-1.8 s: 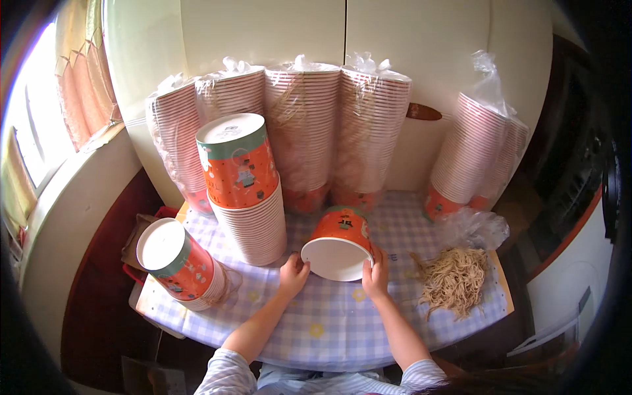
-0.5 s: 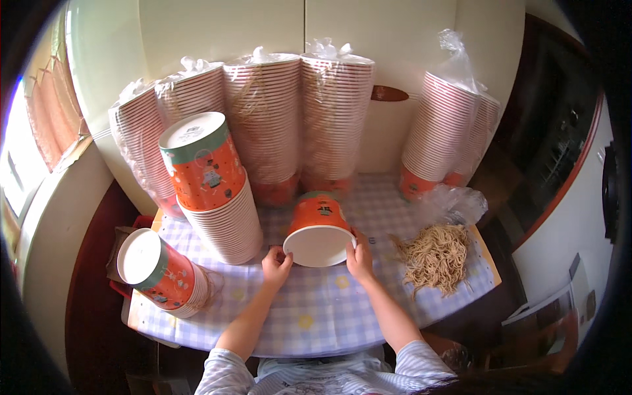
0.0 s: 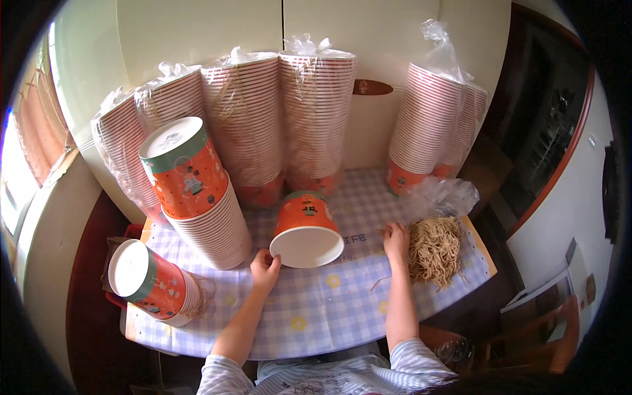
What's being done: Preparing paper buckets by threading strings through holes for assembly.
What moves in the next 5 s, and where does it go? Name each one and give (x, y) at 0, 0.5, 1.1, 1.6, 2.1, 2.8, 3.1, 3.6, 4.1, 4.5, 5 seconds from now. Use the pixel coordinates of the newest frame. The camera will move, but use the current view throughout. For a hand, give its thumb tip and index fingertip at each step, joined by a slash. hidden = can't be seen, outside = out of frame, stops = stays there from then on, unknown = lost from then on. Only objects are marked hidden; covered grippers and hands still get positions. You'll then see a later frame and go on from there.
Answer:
orange paper bucket with green base: (306, 231) (305, 229) (302, 231) (293, 227) (295, 226) (296, 219) (298, 220) stops
piece of tan string: (380, 281) (380, 281) (382, 284) (351, 233) (337, 226) (322, 240) (319, 243) (320, 242) (321, 243) stops
left hand: (278, 253)/(274, 254) (276, 253)/(272, 255) (284, 265)/(275, 258) (333, 253)/(321, 235) (321, 260)/(305, 240) (314, 252)/(310, 245) (315, 254)/(312, 247) (316, 254)/(312, 247) (310, 250)/(310, 242) (314, 251)/(317, 247) (316, 251)/(318, 248)
right hand: (387, 228)/(388, 225) (377, 233)/(380, 232) (379, 286)/(377, 280) (354, 235)/(355, 235) (344, 226)/(345, 217) (328, 240)/(330, 237) (323, 240)/(325, 238) (325, 239)/(327, 237) (324, 242)/(326, 240) (326, 245)/(329, 243) (327, 247)/(330, 245)

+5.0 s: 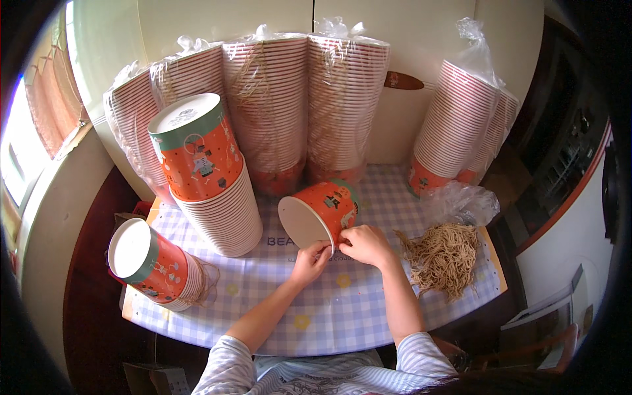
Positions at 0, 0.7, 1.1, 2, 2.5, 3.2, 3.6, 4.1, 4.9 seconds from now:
orange paper bucket with green base: (316, 215) (314, 214) (289, 231) (285, 241) stops
piece of tan string: (336, 244) (333, 245) (331, 247) (337, 259) (365, 252) (331, 243) (326, 248) (324, 248) (320, 253)
left hand: (329, 247)/(331, 244) (327, 248)/(328, 243) (323, 252)/(323, 246) (318, 252)/(318, 259) (321, 249)/(323, 247) (328, 258)/(327, 258) (323, 253)/(322, 255) (318, 252)/(318, 254) (312, 247)/(312, 248)
right hand: (341, 244)/(345, 242) (333, 243)/(342, 242) (324, 247)/(333, 252) (343, 252)/(349, 260) (397, 244)/(392, 236) (349, 241)/(338, 239) (335, 253)/(332, 239) (331, 254)/(330, 239) (326, 266)/(328, 262)

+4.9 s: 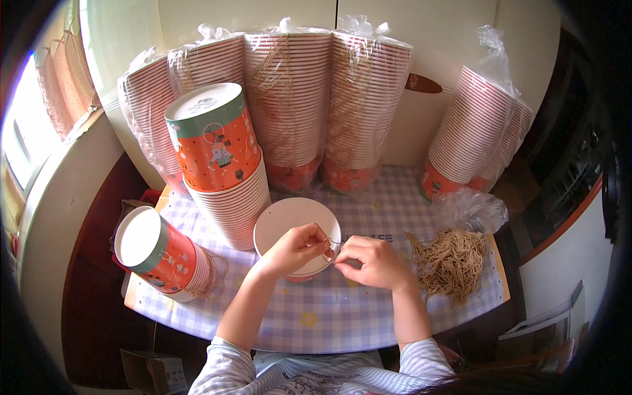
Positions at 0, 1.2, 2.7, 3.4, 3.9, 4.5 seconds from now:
right hand: (340, 264)/(342, 260) (332, 256)/(334, 249) (335, 250)/(336, 245) (338, 249)/(338, 244) (357, 248)/(359, 244) (339, 263)/(341, 255)

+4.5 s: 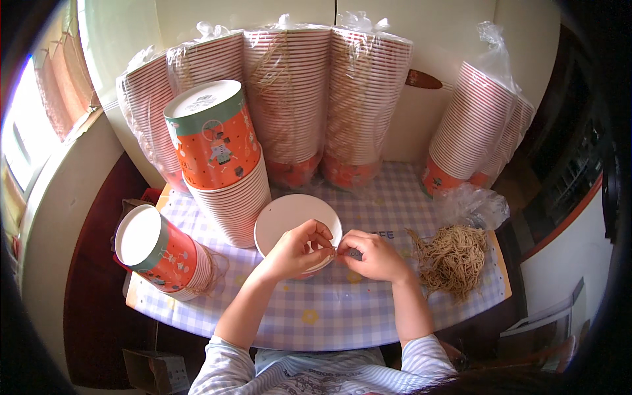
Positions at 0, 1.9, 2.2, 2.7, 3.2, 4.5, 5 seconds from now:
right hand: (340, 260)/(342, 252) (342, 245)/(342, 243) (342, 245)/(341, 243) (342, 244)/(342, 243) (342, 244)/(341, 245) (340, 252)/(338, 247) (342, 256)/(340, 252)

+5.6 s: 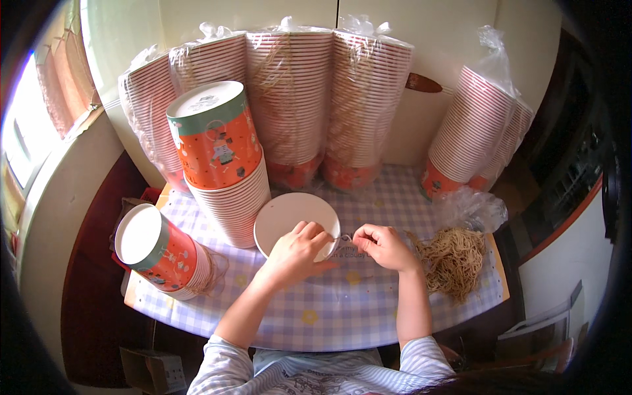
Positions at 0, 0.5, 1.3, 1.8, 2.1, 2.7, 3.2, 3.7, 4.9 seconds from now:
orange paper bucket with green base: (296, 233) (325, 204) (324, 205) (324, 205) (324, 205) (324, 205) (324, 205) (324, 205) (306, 208)
piece of tan string: (346, 242) (335, 258) (321, 253) (320, 255) (319, 255) (319, 255) (316, 254) (315, 255) (334, 271)
left hand: (330, 256)/(328, 243) (312, 230)/(313, 226) (321, 270)/(324, 268) (322, 272)/(323, 272) (322, 273)/(323, 273) (323, 273)/(322, 274) (323, 273)/(321, 275) (326, 276)/(323, 279) (342, 310)/(342, 308)
right hand: (355, 241)/(355, 241) (343, 270)/(339, 268) (330, 279)/(331, 276) (324, 267)/(325, 261) (322, 265)/(323, 261) (323, 266)/(325, 263) (317, 263)/(320, 261) (317, 255)/(319, 256) (323, 236)/(320, 236)

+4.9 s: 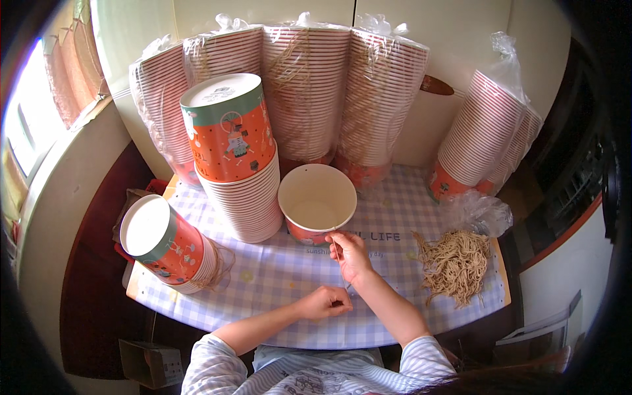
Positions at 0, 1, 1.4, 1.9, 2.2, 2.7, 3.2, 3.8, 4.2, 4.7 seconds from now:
orange paper bucket with green base: (317, 204) (319, 205) (321, 205) (319, 205) (320, 205) (319, 206) (316, 207) (326, 206) (351, 211) (371, 207)
piece of tan string: (342, 269) (343, 265) (343, 266) (341, 265) (345, 271) (346, 276) (347, 278) (358, 271) (365, 261) (354, 242)
left hand: (348, 309)/(348, 306) (350, 312)/(349, 310) (350, 312)/(348, 310) (350, 310)/(348, 307) (350, 311)/(348, 307) (350, 311)/(348, 308) (350, 313)/(346, 310) (344, 300)/(343, 301) (331, 294)/(334, 293) (311, 271)/(313, 265)
right hand: (333, 234)/(329, 233) (342, 225)/(340, 219) (337, 229)/(339, 225) (337, 230)/(329, 235) (334, 233)/(330, 236) (334, 233)/(332, 236) (334, 234)/(332, 235) (354, 225)/(355, 229) (402, 207)/(398, 201) (430, 196)/(422, 186)

